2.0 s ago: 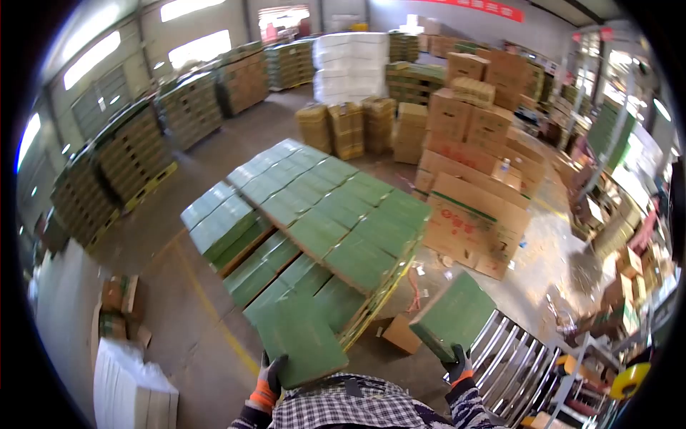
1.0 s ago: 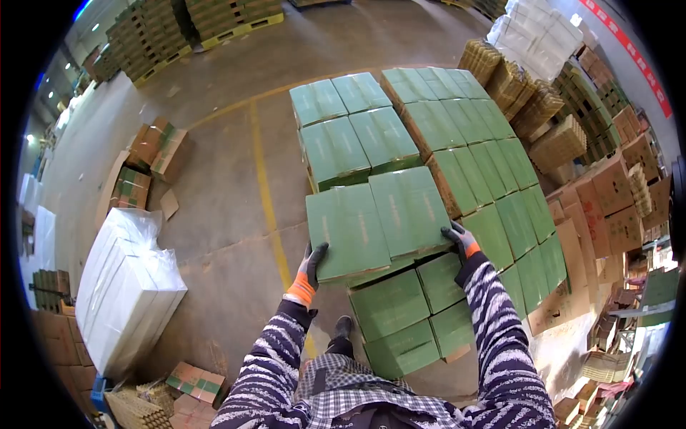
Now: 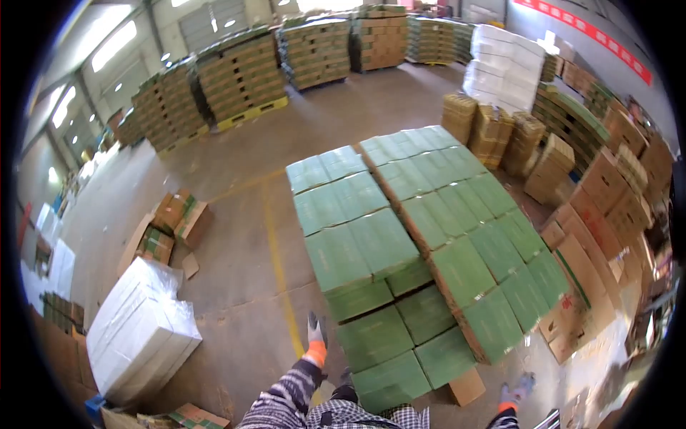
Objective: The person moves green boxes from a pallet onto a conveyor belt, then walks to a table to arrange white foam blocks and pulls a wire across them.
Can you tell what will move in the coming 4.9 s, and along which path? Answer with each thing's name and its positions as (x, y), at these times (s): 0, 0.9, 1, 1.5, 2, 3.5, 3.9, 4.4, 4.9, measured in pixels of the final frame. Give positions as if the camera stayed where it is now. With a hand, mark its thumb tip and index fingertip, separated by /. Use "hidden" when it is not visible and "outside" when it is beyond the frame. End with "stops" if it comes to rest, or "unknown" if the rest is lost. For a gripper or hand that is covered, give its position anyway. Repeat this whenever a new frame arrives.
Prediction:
green box: hidden outside outside outside (434, 414) (365, 315) stops
green box: hidden hidden hidden outside (497, 408) (410, 291) stops
left hand: (322, 318)/(311, 311) outside outside outside/(476, 419) (406, 427)/(397, 410) (387, 393)/(383, 381) outside/(506, 421) outside outside/(454, 425)
right hand: (499, 388)/(525, 374) outside outside outside (511, 419)/(516, 406) outside/(538, 428) outside unknown

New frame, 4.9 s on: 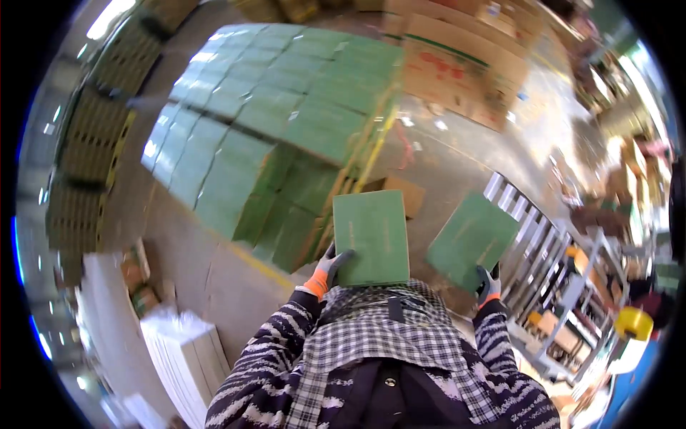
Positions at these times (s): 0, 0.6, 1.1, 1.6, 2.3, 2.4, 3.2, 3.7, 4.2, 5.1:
green box: (371, 237) (257, 241) (274, 238) (272, 237) (265, 232) stops
green box: (473, 240) (273, 194) (303, 191) (288, 185) stops
green box: hidden hidden (509, 258) (509, 258) (531, 252) (530, 253) (406, 235) (182, 215) (155, 211) (140, 142)
green box: hidden hidden hidden hidden (560, 282) (560, 282) (526, 256) (277, 158) (186, 152) (162, 102)
left hand: (350, 253)/(346, 239) (258, 266)/(259, 258) (257, 262)/(271, 255) (255, 257)/(267, 248) (358, 232)/(348, 212) (408, 231)/(404, 211) (381, 233)/(370, 217) (181, 234)/(186, 229) (153, 236)/(159, 229) (133, 159)/(142, 155)
right hand: (481, 269)/(491, 256) (310, 178)/(316, 167) (365, 205)/(364, 209) (333, 208)/(321, 207) (515, 244)/(538, 244) (505, 253)/(526, 252) (524, 268)/(516, 262) (292, 183)/(298, 176) (198, 174)/(220, 159) (163, 108)/(180, 100)

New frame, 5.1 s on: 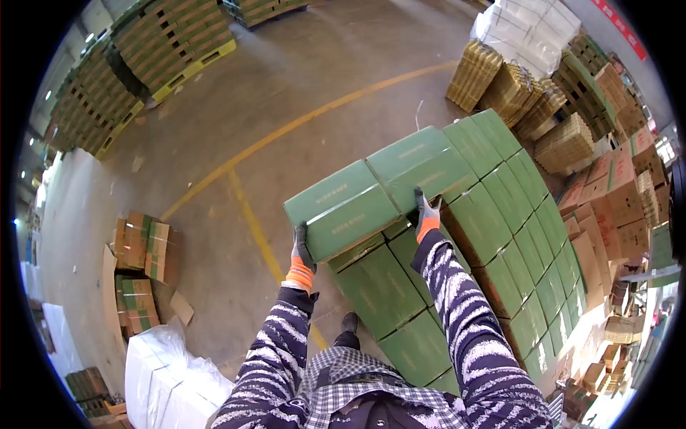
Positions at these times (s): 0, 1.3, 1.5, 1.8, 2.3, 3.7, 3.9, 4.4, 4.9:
green box: outside outside outside outside outside outside outside (529, 426) outside
left hand: (299, 224)/(313, 220) (364, 360)/(364, 348) (416, 390)/(406, 374) (455, 418)/(461, 397) (443, 427)/(451, 410) outside outside/(523, 421) (526, 424)/(524, 415) outside/(531, 420)
right hand: (421, 192)/(437, 193) (484, 409)/(491, 402) outside outside outside outside outside outside outside/(538, 428)

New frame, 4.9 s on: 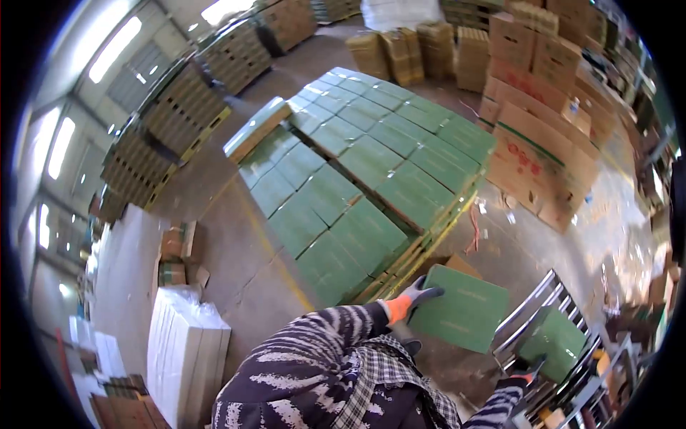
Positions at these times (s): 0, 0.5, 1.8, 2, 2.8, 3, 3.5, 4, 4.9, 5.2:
green box: (459, 308) (305, 226) (250, 153) stops
green box: (552, 343) (363, 194) (280, 122) stops
green box: hidden hidden hidden (327, 188) (563, 341) (561, 340) (518, 309) (396, 223) (252, 166) (258, 168)
green box: hidden hidden hidden hidden (581, 377) (581, 377) (566, 356) (488, 248) (303, 136) (298, 136)
left hand: (443, 289)/(436, 279) (277, 227)/(285, 226) (229, 167)/(240, 164) (231, 182)/(236, 184) (431, 275)/(439, 270) (474, 295)/(478, 291) (482, 302)/(482, 288) (372, 237)/(375, 229) (240, 180)/(253, 179) (238, 186)/(252, 184)
right hand: (543, 356)/(540, 348) (383, 220)/(391, 220) (281, 150)/(289, 145) (290, 174)/(298, 169) (533, 337)/(553, 346) (507, 330)/(531, 338) (553, 363)/(551, 360) (481, 279)/(486, 279) (304, 154)/(324, 147) (299, 159)/(313, 155)

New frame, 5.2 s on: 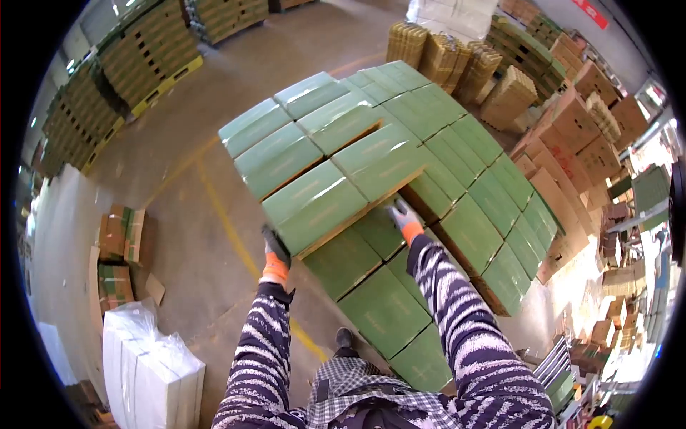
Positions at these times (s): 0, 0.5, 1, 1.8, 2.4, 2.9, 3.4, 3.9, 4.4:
green box: hidden (570, 394) (568, 395) (571, 398) (550, 384) (555, 378) (522, 383) (402, 319) (375, 274)
green box: hidden hidden hidden (570, 406) (565, 394) (574, 391) (568, 325) (473, 258) (439, 221)
left hand: (263, 226)/(281, 219) (318, 322)/(314, 314) (489, 360)/(480, 346) (532, 368)/(527, 361) (530, 370)/(520, 361) (515, 370)/(505, 361) (466, 378)/(456, 366) (346, 316)/(349, 307) (332, 275)/(334, 268)
right hand: (388, 208)/(398, 202) (528, 325)/(537, 318) (552, 391)/(561, 391) (545, 386)/(556, 383) (550, 391)/(547, 387) (556, 387)/(554, 386) (529, 344)/(532, 329) (442, 280)/(453, 267) (431, 257)/(429, 248)

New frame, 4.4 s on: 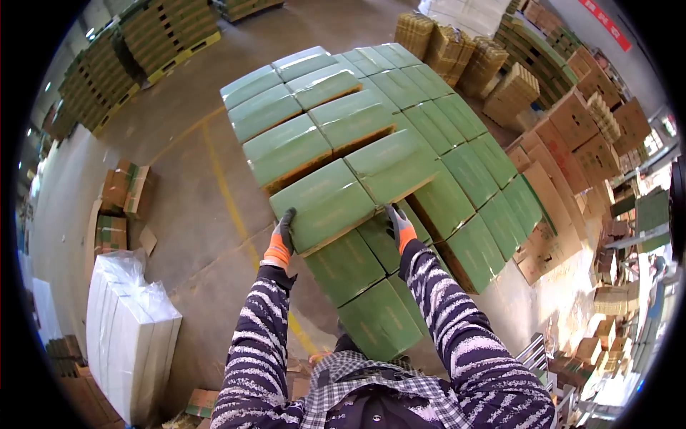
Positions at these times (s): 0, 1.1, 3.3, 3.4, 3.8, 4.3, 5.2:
green box: hidden (523, 386) (363, 277) stops
left hand: (289, 209)/(296, 208) (497, 359)/(494, 349) (309, 297)/(319, 287) (332, 313)/(321, 302) (369, 355)/(366, 346) (399, 371)/(399, 365) (495, 362)/(492, 359)
right hand: (389, 208)/(392, 204) (509, 385)/(523, 383) (493, 310)/(493, 301) (514, 326)/(519, 320) (531, 401)/(539, 404) (532, 405)/(539, 405) (524, 388)/(536, 385)

